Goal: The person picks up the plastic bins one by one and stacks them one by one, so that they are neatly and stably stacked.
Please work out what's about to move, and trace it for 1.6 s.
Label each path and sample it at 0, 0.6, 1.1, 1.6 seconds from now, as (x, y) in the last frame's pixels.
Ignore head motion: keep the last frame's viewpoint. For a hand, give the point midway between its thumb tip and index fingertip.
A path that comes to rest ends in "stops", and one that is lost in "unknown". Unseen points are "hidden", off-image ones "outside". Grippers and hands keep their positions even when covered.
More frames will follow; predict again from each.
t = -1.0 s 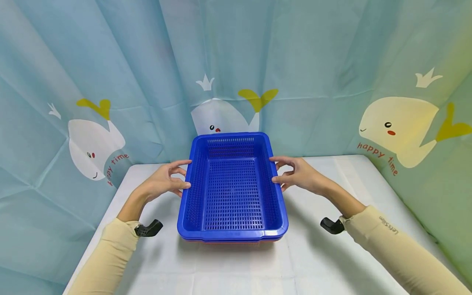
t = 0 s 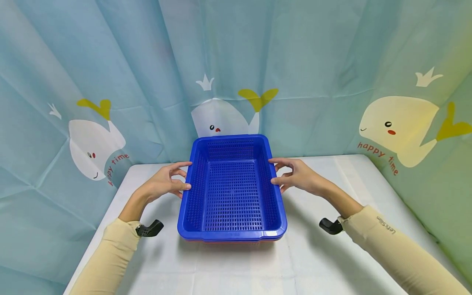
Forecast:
left hand: (201, 175) (201, 175) (199, 176) (179, 180)
right hand: (279, 172) (279, 173) (283, 170) (302, 165)

